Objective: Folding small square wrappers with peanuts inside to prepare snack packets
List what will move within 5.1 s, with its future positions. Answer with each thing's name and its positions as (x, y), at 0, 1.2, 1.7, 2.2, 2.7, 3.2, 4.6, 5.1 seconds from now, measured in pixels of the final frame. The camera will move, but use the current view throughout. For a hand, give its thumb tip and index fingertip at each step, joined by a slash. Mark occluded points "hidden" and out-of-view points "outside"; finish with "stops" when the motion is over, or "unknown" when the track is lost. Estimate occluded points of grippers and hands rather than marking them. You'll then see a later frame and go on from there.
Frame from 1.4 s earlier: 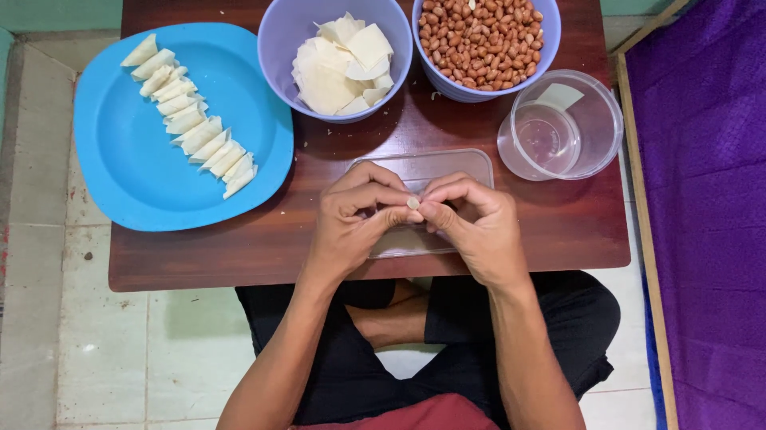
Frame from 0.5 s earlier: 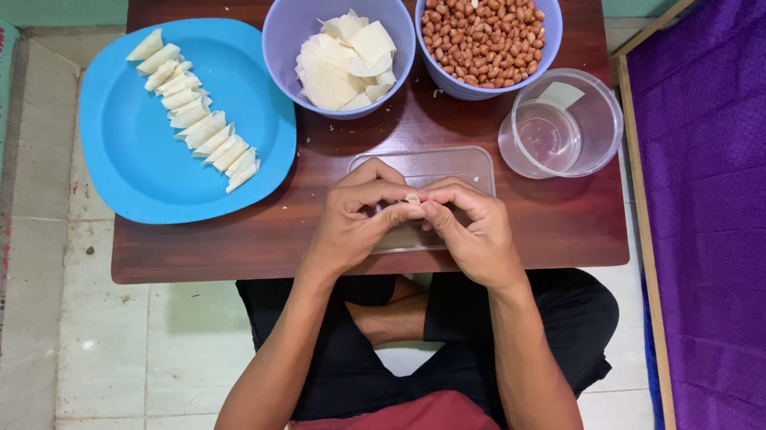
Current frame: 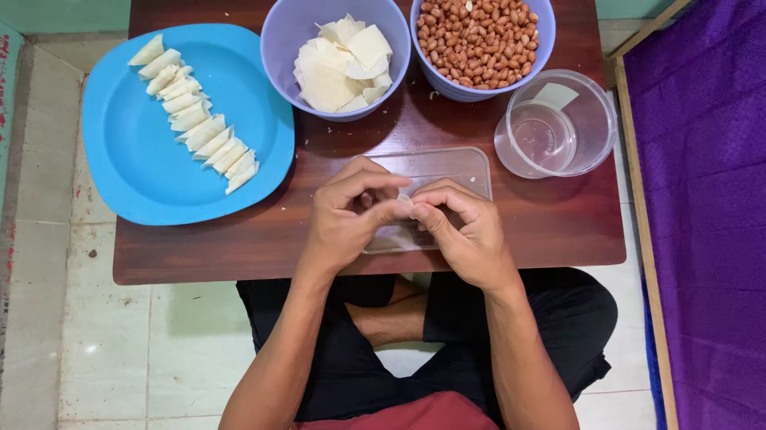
rolled white wrapper packet: (405, 199) (418, 204) (418, 202) (432, 196) (421, 198) hidden (165, 84) (162, 82)
left hand: (415, 208)/(408, 182) (420, 209)/(414, 203) (423, 211)/(427, 203) (417, 199)/(420, 194) (419, 204)/(420, 197) (345, 219)/(345, 205) (153, 92)/(153, 96) (150, 90)/(143, 89)
right hand: (415, 201)/(407, 208) (418, 208)/(414, 206) (422, 204)/(418, 200) (434, 193)/(427, 192) (423, 200)/(419, 196) (352, 214)/(347, 213) (180, 72)/(170, 76) (177, 74)/(167, 61)

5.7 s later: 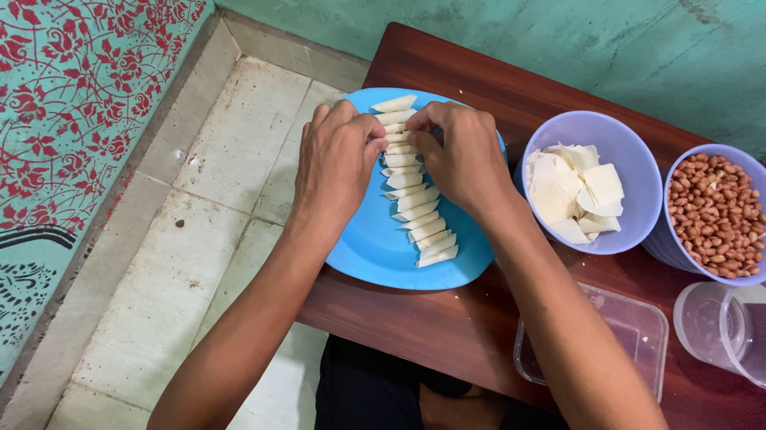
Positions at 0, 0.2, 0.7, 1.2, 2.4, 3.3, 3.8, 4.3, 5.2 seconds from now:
thin white wrapper sheets: hidden hidden hidden hidden hidden hidden hidden (590, 218) (605, 193)
left hand: (383, 142)/(378, 140) (382, 144)/(377, 142) (383, 136)/(372, 146) (381, 136)/(370, 144) (555, 201)/(553, 192) (590, 184)/(596, 177) (543, 204)/(559, 189) (573, 205)/(576, 200) (615, 172)/(611, 176)
right hand: (418, 137)/(408, 129) (420, 135)/(408, 129) (421, 141)/(406, 135) (419, 137)/(402, 133) (640, 191)/(635, 181) (614, 206)/(612, 200) (656, 193)/(659, 161) (684, 187)/(657, 169) (715, 219)/(711, 203)

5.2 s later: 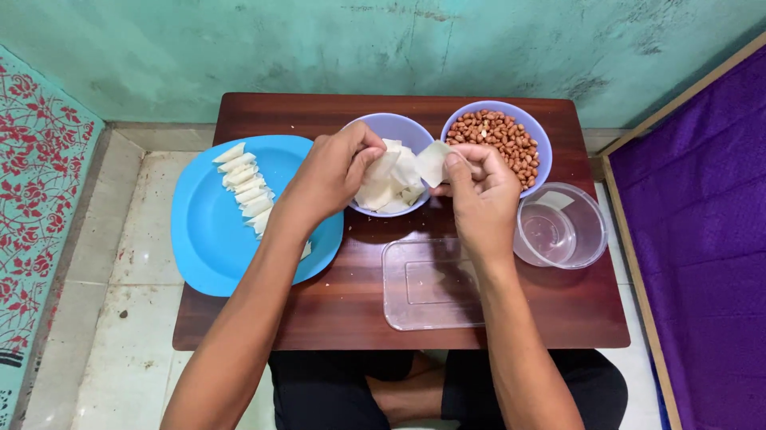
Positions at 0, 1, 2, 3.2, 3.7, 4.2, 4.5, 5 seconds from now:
white square wrapper: (432, 162) (452, 271) (448, 266) (446, 270) (435, 263) (446, 264) (442, 270) (437, 273)
left hand: (378, 149)/(381, 153) (449, 265)/(446, 245) (441, 260)/(444, 260) (437, 254)/(439, 271) (445, 258)/(440, 267) (436, 249)/(438, 276) (445, 258)/(445, 265) (434, 254)/(445, 255)
right hand: (452, 159)/(452, 147) (469, 266)/(482, 233) (463, 266)/(484, 231) (460, 266)/(479, 236) (455, 264)/(450, 268) (461, 263)/(453, 260) (450, 269)/(452, 264) (452, 266)/(451, 264)

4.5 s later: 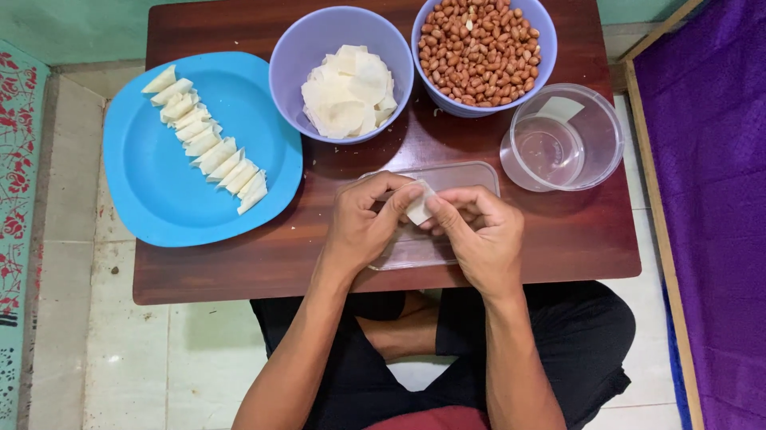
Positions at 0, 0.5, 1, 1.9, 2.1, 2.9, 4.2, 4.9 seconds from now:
white square wrapper: (419, 203) (414, 207) (428, 211) (425, 209) (425, 206) (431, 204) (426, 193) (436, 189)
left hand: (420, 187)/(422, 196) (407, 183)/(422, 184) (423, 196)/(427, 190) (425, 201)/(425, 194) (417, 193)/(421, 187) (417, 194)/(417, 182) (426, 196)/(419, 209) (430, 202)/(420, 228)
right hand: (429, 201)/(432, 196) (432, 198)/(431, 195) (437, 192)/(438, 184) (437, 194)/(446, 192) (438, 193)/(441, 188) (449, 191)/(450, 183) (445, 191)/(447, 192) (456, 190)/(452, 190)

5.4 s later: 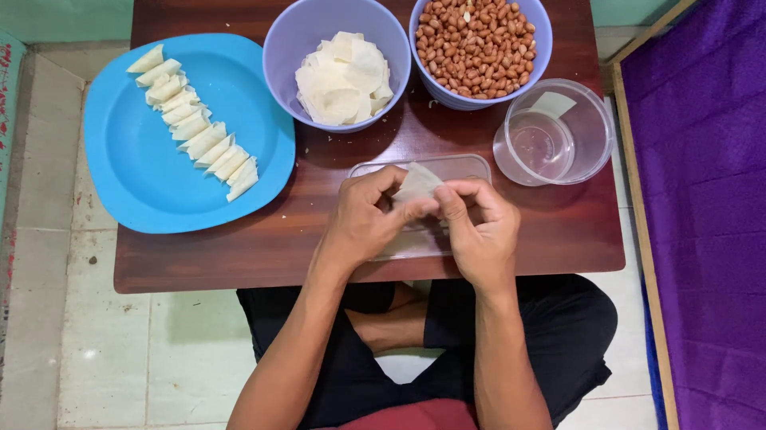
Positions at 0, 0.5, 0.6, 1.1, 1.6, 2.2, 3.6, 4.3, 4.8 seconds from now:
left hand: (436, 203)/(415, 196) (412, 181)/(392, 220) (413, 183)/(394, 221) (414, 181)/(395, 217) (415, 182)/(396, 216) (395, 167)/(387, 215) (440, 36)/(460, 25) (435, 39)/(461, 27) (437, 16)/outside
right hand: (444, 185)/(439, 189) (430, 188)/(425, 199) (433, 185)/(426, 202) (421, 193)/(422, 203) (427, 188)/(421, 212) (441, 184)/(441, 198) (476, 52)/(464, 38) (488, 44)/(476, 28) (457, 66)/(450, 48)

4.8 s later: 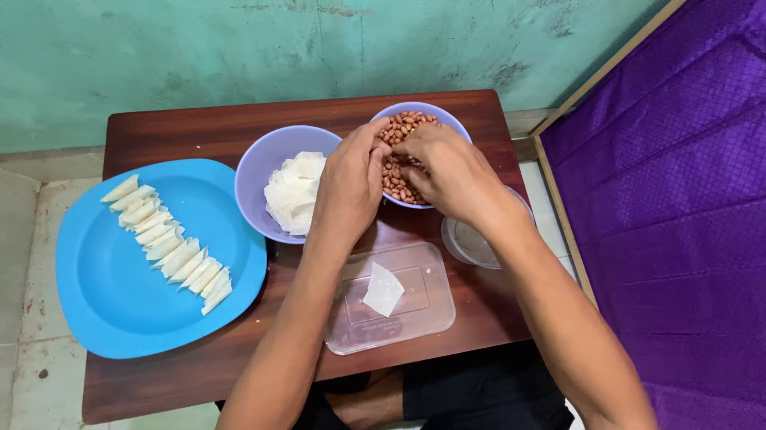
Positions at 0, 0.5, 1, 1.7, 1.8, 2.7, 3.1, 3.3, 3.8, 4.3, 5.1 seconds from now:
left hand: (380, 147)/(391, 116) (382, 149)/(394, 131) (390, 190)/(404, 180) (383, 320)/(381, 315) (384, 320)/(380, 315) (387, 314)/(385, 309) (385, 314)/(385, 312) (385, 313)/(383, 311) (385, 313)/(383, 310) (378, 311)/(378, 302) (377, 307)/(373, 304)
right hand: (402, 173)/(395, 159) (423, 141)/(416, 142) (429, 226)/(422, 218) (396, 313)/(390, 311) (397, 314)/(391, 310) (396, 311)/(394, 307) (394, 310)/(391, 308) (393, 309)/(389, 309) (391, 320)/(388, 316) (388, 307)/(385, 303) (384, 303)/(382, 302)

